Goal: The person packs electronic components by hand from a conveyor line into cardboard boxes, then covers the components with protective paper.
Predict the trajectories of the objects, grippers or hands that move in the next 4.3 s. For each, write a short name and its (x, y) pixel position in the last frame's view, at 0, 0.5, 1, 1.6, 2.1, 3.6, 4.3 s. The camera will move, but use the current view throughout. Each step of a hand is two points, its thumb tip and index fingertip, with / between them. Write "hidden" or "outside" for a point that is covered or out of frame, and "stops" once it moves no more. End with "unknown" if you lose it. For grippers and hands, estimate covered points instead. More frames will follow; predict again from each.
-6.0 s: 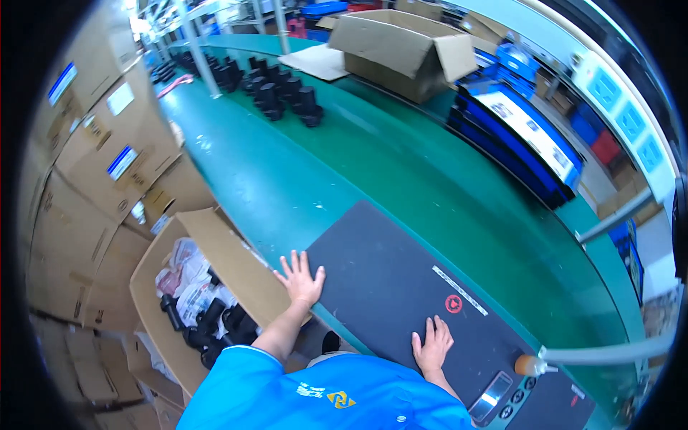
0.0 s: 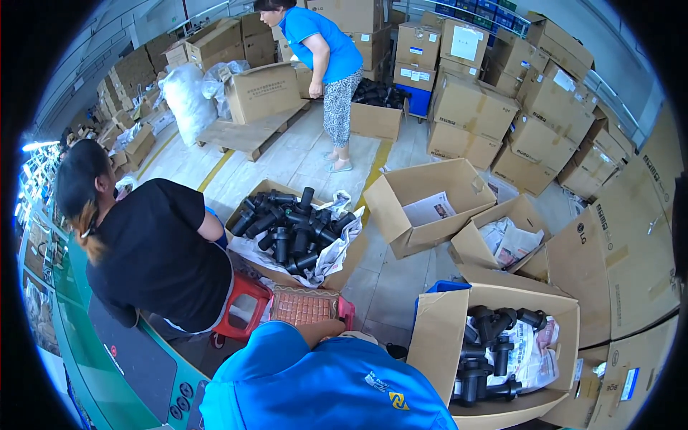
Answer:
left hand: (338, 339)/(337, 336) (339, 337)/(337, 335) (338, 336)/(337, 334) (338, 337)/(337, 335) (337, 336)/(337, 334) (344, 339)/(341, 334) (354, 318)/(352, 316)

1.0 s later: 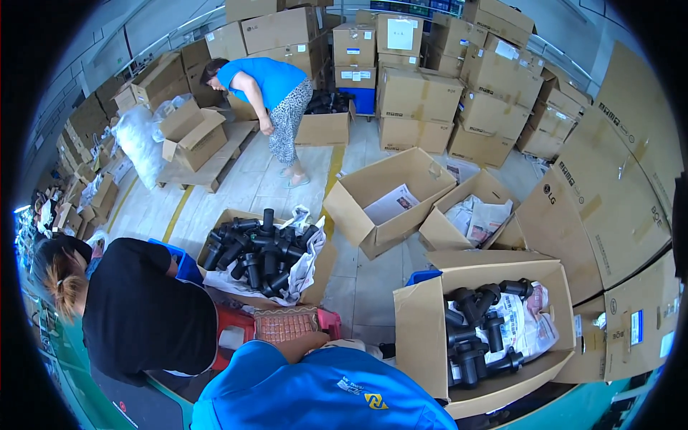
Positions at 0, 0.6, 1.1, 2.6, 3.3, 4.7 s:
left hand: (326, 347)/(325, 346) (326, 347)/(326, 346) (325, 348)/(325, 346) (332, 348)/(329, 345) (335, 327)/(333, 325) (421, 362)/(426, 359)

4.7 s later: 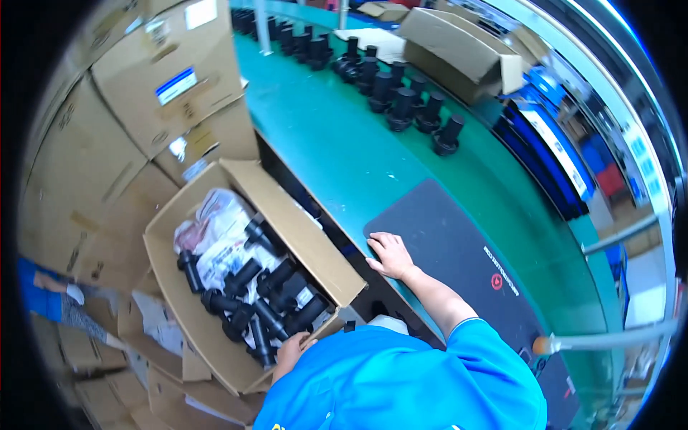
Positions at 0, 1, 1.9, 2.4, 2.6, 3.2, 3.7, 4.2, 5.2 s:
black plastic flanged tube: (448, 137) (448, 137) (476, 186) (479, 217) (453, 216) (276, 258) (261, 256) hidden hidden
black plastic flanged tube: (429, 113) (429, 113) (487, 158) (471, 187) (431, 180) (235, 228) (206, 268) hidden hidden
black plastic flanged tube: (401, 110) (401, 110) (410, 125) (224, 235) (240, 267) (235, 278) (228, 292) hidden hidden
black plastic flanged tube: (382, 94) (382, 94) (382, 94) (382, 94) (382, 94) (382, 94) (382, 94) (382, 94) (414, 118)
black plastic flanged tube: (367, 76) (367, 76) (367, 76) (367, 76) (367, 76) (367, 76) (367, 76) (367, 76) (400, 92)
black plastic flanged tube: (415, 92) (415, 92) (415, 92) (415, 92) (415, 92) (415, 92) (415, 92) (415, 92) (439, 119)
black plastic flanged tube: (396, 78) (396, 78) (396, 78) (396, 78) (396, 78) (396, 78) (396, 78) (396, 78) (427, 98)
left hand: (313, 344)/(306, 336) (330, 242)/(321, 232) (406, 127)/(402, 105) (211, 241)/(199, 243) (223, 269)/(213, 273) (228, 295)/(222, 293) (213, 288)/(203, 290) (218, 279)/(201, 266) (417, 115)/(410, 99)
right hand: (368, 260)/(369, 241) (437, 120)/(448, 98) (490, 180)/(504, 177) (488, 215)/(480, 216) (458, 211)/(447, 212) (262, 224)/(270, 215) (228, 277)/(231, 273) (355, 206)/(359, 201) (432, 107)/(426, 84)

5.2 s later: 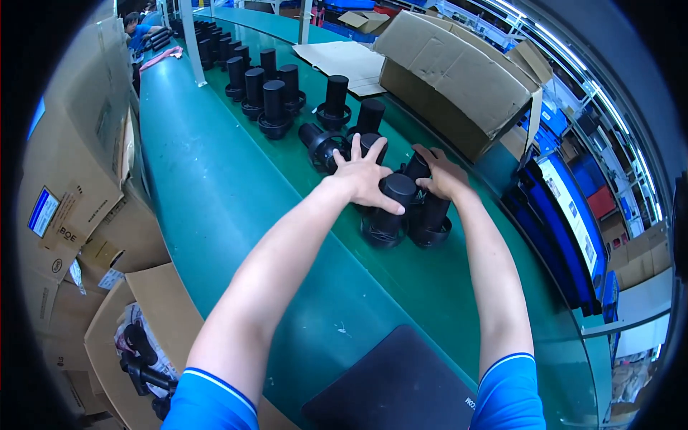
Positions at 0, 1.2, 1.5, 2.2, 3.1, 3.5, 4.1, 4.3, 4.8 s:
black plastic flanged tube: (389, 210) (375, 246) (242, 303) (160, 352) hidden hidden hidden hidden hidden
black plastic flanged tube: (370, 156) (329, 191) (162, 253) (138, 346) hidden hidden hidden hidden hidden
black plastic flanged tube: (432, 218) (412, 272) (270, 340) (147, 375) (156, 348) hidden hidden hidden hidden
black plastic flanged tube: (414, 172) (398, 201) (231, 259) (116, 332) (154, 310) stops
black plastic flanged tube: (274, 109) (274, 109) (274, 109) (274, 109) (274, 109) (274, 109) (274, 109) (274, 109) (304, 143)
black plastic flanged tube: (320, 146) (320, 146) (320, 146) (320, 146) (320, 146) (320, 146) (320, 146) (320, 146) (357, 189)
black plastic flanged tube: (367, 119) (367, 119) (367, 119) (367, 119) (367, 119) (367, 119) (367, 119) (403, 164) (401, 213)
left hand: (394, 217)/(386, 176) (378, 259)/(365, 219) (233, 328)/(195, 278) (160, 367)/(145, 360) (150, 380)/(147, 374) (121, 349)/(116, 346) (112, 332)/(107, 330) (141, 264)/(130, 244) (312, 127)/(314, 95)
right hand: (420, 185)/(413, 144) (410, 226)/(381, 185) (276, 269)/(216, 224) (124, 335)/(102, 306) (162, 339)/(174, 333) (142, 402)/(137, 385) (380, 176)/(411, 147) (398, 151)/(423, 122) (386, 185)/(370, 172)

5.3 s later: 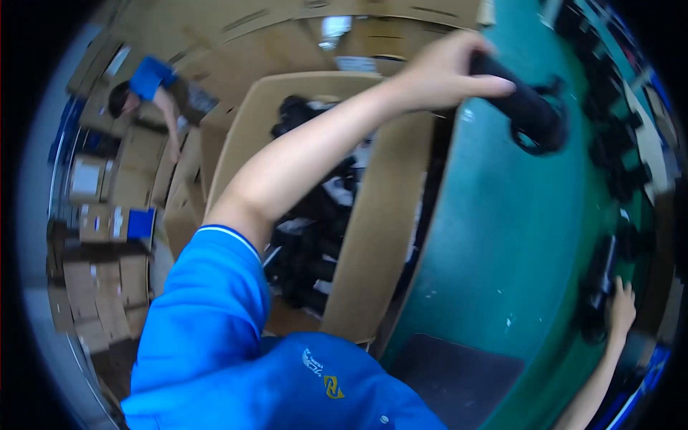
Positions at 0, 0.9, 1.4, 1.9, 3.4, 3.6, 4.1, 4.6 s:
black plastic flanged tube: (523, 105) (253, 190) stops
black plastic flanged tube: (600, 279) (272, 210) (286, 270) hidden hidden hidden hidden hidden
black plastic flanged tube: (597, 317) (270, 263) hidden hidden hidden hidden hidden hidden
black plastic flanged tube: (634, 242) (634, 242) (634, 242) (634, 242) (634, 242) (634, 242) (622, 291) (632, 295)
left hand: (495, 96)/(484, 58) (259, 220)/(264, 215) (244, 277)/(237, 263) (265, 262)/(255, 237) (332, 158)/(352, 130) (331, 159)/(345, 136) (353, 178)/(364, 167) (351, 176)/(358, 156)
right hand: (611, 297)/(617, 274) (285, 237)/(289, 216) (285, 247)/(299, 236) (288, 216)/(293, 196) (322, 192)/(332, 178) (389, 219)/(403, 206) (629, 297)/(647, 274) (631, 320)/(641, 321)

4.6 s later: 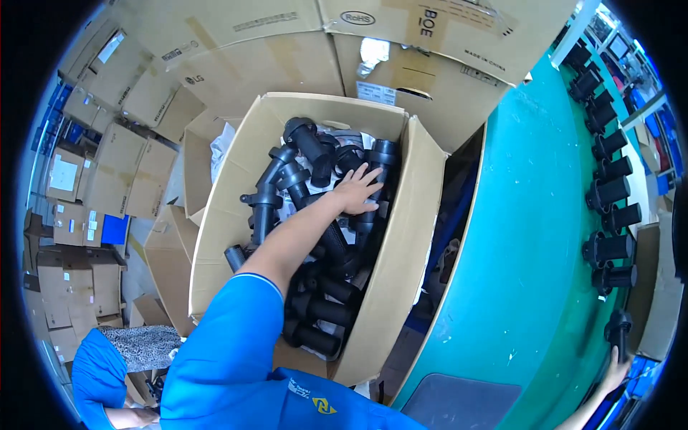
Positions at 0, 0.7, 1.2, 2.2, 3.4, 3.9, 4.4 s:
black plastic flanged tube: (618, 333) (368, 201) (397, 195) hidden hidden hidden hidden
left hand: (369, 208)/(378, 188) (303, 276)/(304, 259) (244, 304)/(244, 291) (219, 361)/(223, 359) (244, 383)/(250, 382) (202, 354)/(206, 352) (228, 353)/(227, 348)
right hand: (616, 355)/(625, 355) (365, 225)/(397, 221) (398, 222)/(414, 192) (297, 171)/(284, 154) (145, 165)/(147, 164) (159, 242)/(162, 238) (246, 267)/(259, 262)

